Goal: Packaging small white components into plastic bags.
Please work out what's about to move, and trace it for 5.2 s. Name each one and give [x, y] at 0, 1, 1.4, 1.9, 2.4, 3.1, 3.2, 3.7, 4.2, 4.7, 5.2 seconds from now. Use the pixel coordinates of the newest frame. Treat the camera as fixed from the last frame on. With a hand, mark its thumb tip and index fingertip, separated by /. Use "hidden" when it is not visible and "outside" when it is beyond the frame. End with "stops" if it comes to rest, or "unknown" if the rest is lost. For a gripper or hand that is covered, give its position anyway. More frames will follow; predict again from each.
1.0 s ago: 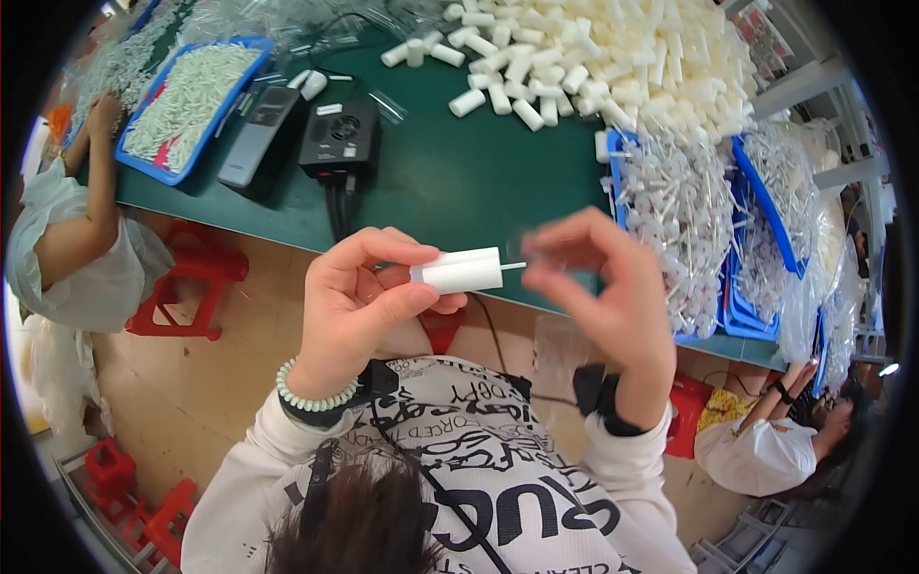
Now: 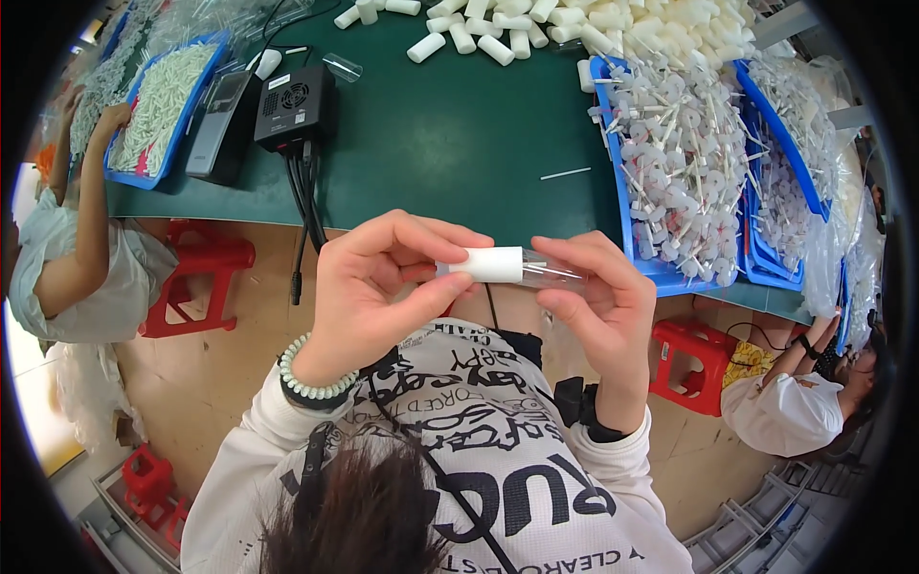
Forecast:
white foam cylinder with grey cap and red string: [485, 265] [487, 280] [494, 305] [519, 311] [513, 348] [527, 347] [519, 345] [515, 347] [506, 364] [510, 357] [502, 355]
clear plastic tube: [553, 270] [518, 290] [508, 315] [510, 315] [502, 347] [521, 351] [513, 347] [505, 349] [500, 366] [504, 360] [497, 358]
left hand: [458, 278]/[459, 257] [455, 285]/[463, 248] [475, 336]/[486, 259] [499, 328]/[518, 282] [501, 371]/[522, 304] [487, 371]/[494, 306] [482, 364]/[486, 304] [507, 397]/[494, 325] [501, 406]/[490, 343] [495, 395]/[491, 335] [488, 383]/[478, 330]
right hand: [535, 297]/[541, 241] [501, 314]/[514, 259] [489, 339]/[501, 293] [536, 321]/[546, 269] [538, 360]/[548, 333] [535, 353]/[549, 340] [528, 352]/[541, 339] [548, 377]/[564, 344] [546, 369]/[546, 362] [534, 380]/[549, 357] [525, 362]/[539, 351]

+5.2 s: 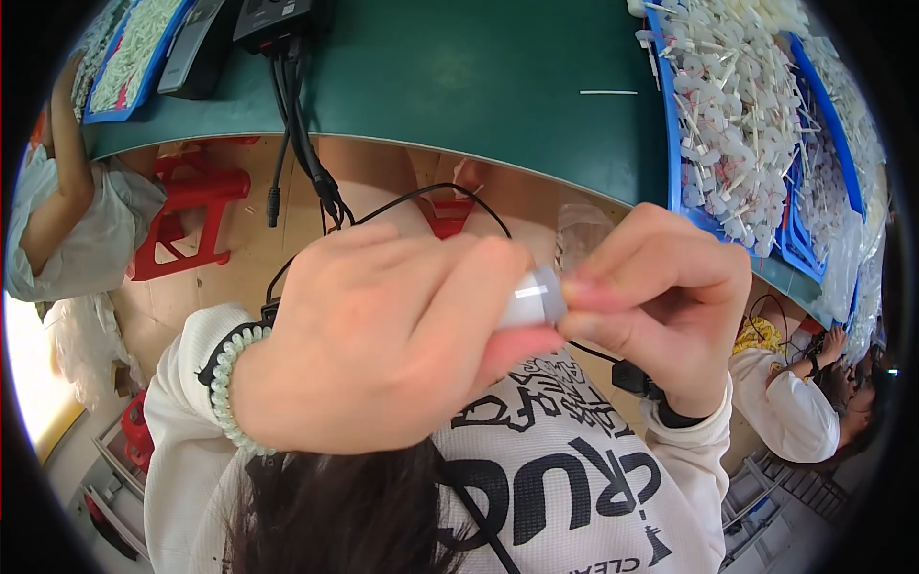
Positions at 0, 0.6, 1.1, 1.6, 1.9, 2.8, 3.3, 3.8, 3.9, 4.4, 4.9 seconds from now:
white foam cylinder with grey cap and red string: [531, 300] [520, 293] [536, 339] [522, 305] [531, 305] [525, 297] [516, 278] [566, 315] [584, 296] hidden hidden
clear plastic tube: [523, 303] [511, 294] [527, 340] [512, 307] [518, 306] [516, 301] [508, 283] [561, 317] [582, 294] hidden hidden
left hand: [507, 335]/[501, 262] [510, 343]/[506, 263] [519, 395]/[532, 320] [521, 369]/[528, 290] [514, 358]/[543, 284] [542, 198]/[524, 349] [536, 204]/[534, 321] [575, 272]/[551, 320] [557, 262]/[545, 297] [451, 186]/[478, 205] [444, 187]/[473, 190]
right hand: [563, 313]/[585, 301] [555, 317]/[572, 295] [575, 351]/[587, 334] [565, 328]/[574, 314] [582, 322]/[596, 290] [584, 270]/[583, 258] [572, 264]/[575, 259] [579, 314]/[576, 295] [591, 298]/[584, 297] [594, 290]/[594, 307] [735, 97]/[722, 77]

